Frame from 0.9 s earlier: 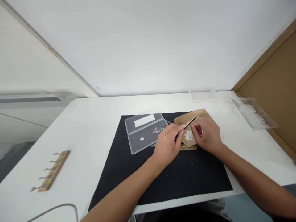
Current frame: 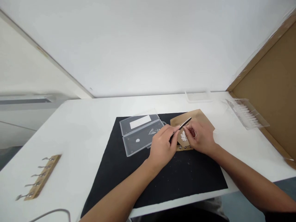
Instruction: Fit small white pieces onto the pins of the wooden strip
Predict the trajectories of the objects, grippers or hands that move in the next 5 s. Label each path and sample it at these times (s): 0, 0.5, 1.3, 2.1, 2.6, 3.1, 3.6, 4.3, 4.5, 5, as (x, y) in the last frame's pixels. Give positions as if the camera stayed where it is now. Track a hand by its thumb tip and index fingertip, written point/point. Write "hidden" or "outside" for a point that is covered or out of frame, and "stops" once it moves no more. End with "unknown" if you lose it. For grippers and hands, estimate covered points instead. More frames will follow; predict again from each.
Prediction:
black nail file: (182, 126) (183, 126) (182, 125) (183, 126) (182, 126) (183, 124) (178, 121) (182, 125) (183, 127) (184, 128)
small clear nail tip: (184, 127) (185, 127) (184, 127) (184, 127) (187, 124) (184, 127) (184, 129) (185, 133) stops
left hand: (179, 131)/(183, 129) (180, 131)/(183, 128) (179, 130)/(183, 127) (180, 131)/(183, 128) (180, 130)/(183, 128) (177, 130)/(181, 126) (172, 129)/(181, 128) (184, 132)/(185, 130) (184, 133)/(186, 132) (184, 133)/(186, 135)
right hand: (186, 128)/(191, 133) (186, 126)/(190, 132) (186, 127)/(191, 132) (186, 127)/(191, 132) (188, 125)/(192, 131) (186, 128)/(191, 134) (187, 133)/(191, 137) (185, 135)/(189, 140) (183, 136)/(188, 138) (183, 135)/(183, 132)

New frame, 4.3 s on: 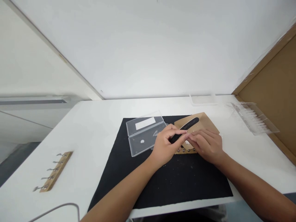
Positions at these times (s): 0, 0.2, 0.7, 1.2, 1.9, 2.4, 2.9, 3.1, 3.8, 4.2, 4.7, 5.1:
black nail file: (185, 128) (186, 129) (187, 131) (171, 120) (172, 120) (172, 120) (171, 119) (166, 117) (152, 113) (152, 118) (154, 121) (154, 123)
left hand: (187, 135)/(188, 133) (188, 136)/(189, 135) (188, 136)/(189, 138) (170, 125)/(173, 126) (171, 126)/(174, 127) (171, 126)/(174, 127) (170, 126)/(173, 126) (166, 123)/(169, 123) (153, 118)/(153, 120) (153, 124)/(153, 125) (154, 133)/(157, 130) (157, 136)/(159, 131)
right hand: (188, 138)/(192, 143) (187, 139)/(191, 141) (186, 138)/(187, 135) (176, 158)/(180, 147) (176, 154)/(182, 147) (176, 153)/(182, 146) (178, 151)/(182, 145) (180, 147)/(183, 148) (177, 148)/(187, 151) (177, 148)/(185, 150) (185, 140)/(189, 144) (185, 139)/(189, 144)

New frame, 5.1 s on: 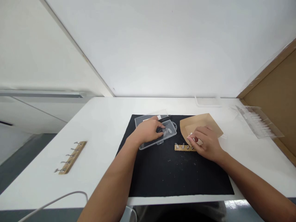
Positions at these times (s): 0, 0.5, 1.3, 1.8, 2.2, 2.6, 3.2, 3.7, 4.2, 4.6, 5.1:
black nail file: (160, 120) (161, 120) (183, 120) (191, 129) (191, 125) (191, 127) stops
small clear nail tip: hidden hidden (185, 129) (189, 138) (190, 135) (192, 134) (200, 126) (198, 125) (200, 125) (197, 126) (197, 125)
left hand: (163, 133)/(165, 129) (164, 134)/(163, 130) (181, 137)/(185, 129) (187, 139)/(191, 135) (188, 136)/(193, 133) (188, 135)/(190, 135) (188, 132)/(192, 128) (190, 133)/(196, 127) (191, 133)/(196, 131) (190, 133)/(195, 134) (190, 132)/(195, 131)
right hand: (190, 137)/(194, 142) (189, 137)/(194, 141) (189, 136)/(189, 134) (190, 136)/(189, 136) (192, 135)/(192, 137) (193, 135)/(191, 135) (201, 128)/(200, 130) (200, 127)/(200, 129) (202, 127)/(202, 130) (198, 127)/(199, 131) (196, 127)/(199, 132)

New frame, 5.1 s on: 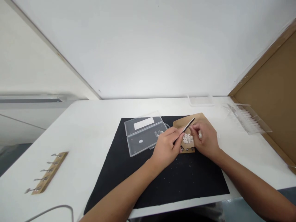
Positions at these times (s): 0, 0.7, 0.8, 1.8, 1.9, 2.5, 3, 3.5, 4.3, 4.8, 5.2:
black nail file: (185, 129) (184, 129) (184, 128) (184, 127) (183, 129) (181, 124) (181, 128) (182, 128) (185, 131) (187, 132) (189, 133)
small clear nail tip: (190, 126) (187, 129) (189, 126) (189, 124) (186, 129) (188, 132) (188, 135) (188, 137) (187, 139) (188, 139) (191, 143)
left hand: (183, 134)/(188, 132) (183, 134)/(189, 130) (183, 134)/(188, 129) (182, 134)/(189, 129) (182, 134)/(188, 130) (178, 131)/(184, 133) (184, 134)/(187, 135) (186, 137)/(186, 135) (188, 140)/(187, 143) (189, 140)/(186, 147) (192, 145)/(191, 146)
right hand: (190, 128)/(192, 133) (188, 129)/(191, 134) (189, 128)/(192, 133) (189, 126)/(192, 131) (188, 127)/(191, 133) (188, 131)/(192, 136) (190, 134)/(193, 141) (189, 138)/(190, 143) (187, 140)/(190, 141) (184, 143)/(187, 137) (186, 145)/(191, 139)

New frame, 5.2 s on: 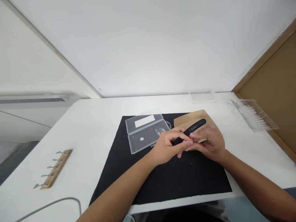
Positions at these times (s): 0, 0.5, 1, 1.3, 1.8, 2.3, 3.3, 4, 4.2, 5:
black nail file: (190, 131) (191, 133) (190, 131) (191, 131) (186, 128) stops
small clear nail tip: (192, 141) (192, 142) (193, 142) (193, 143) (188, 139) (189, 134) (191, 128) (187, 130) (192, 124) (187, 129)
left hand: (192, 143)/(192, 144) (193, 145)/(189, 148) (195, 146)/(194, 143) (195, 145)/(192, 148) (191, 139)/(189, 142) (188, 136)/(188, 137) (184, 134)/(189, 128) stops
right hand: (187, 143)/(191, 137) (188, 147)/(189, 137) (190, 150)/(191, 136) (191, 150)/(189, 138) (190, 141)/(186, 138) (191, 136)/(192, 139) (193, 129)/(193, 132) (189, 131)/(193, 137) (192, 126)/(197, 134) (190, 129)/(192, 135)

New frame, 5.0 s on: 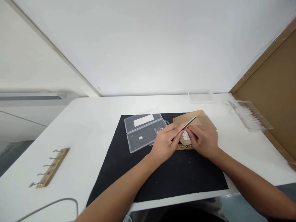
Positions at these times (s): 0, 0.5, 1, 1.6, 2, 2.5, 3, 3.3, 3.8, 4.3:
small clear nail tip: (186, 128) (186, 128) (186, 128) (189, 122) (186, 126) (192, 120) (194, 122) (191, 125) stops
right hand: (188, 128)/(190, 134) (189, 127)/(192, 134) (188, 127)/(191, 134) (189, 124)/(194, 132) (187, 126)/(191, 133) (194, 121)/(193, 125) (196, 122)/(192, 123) (193, 126)/(190, 129) stops

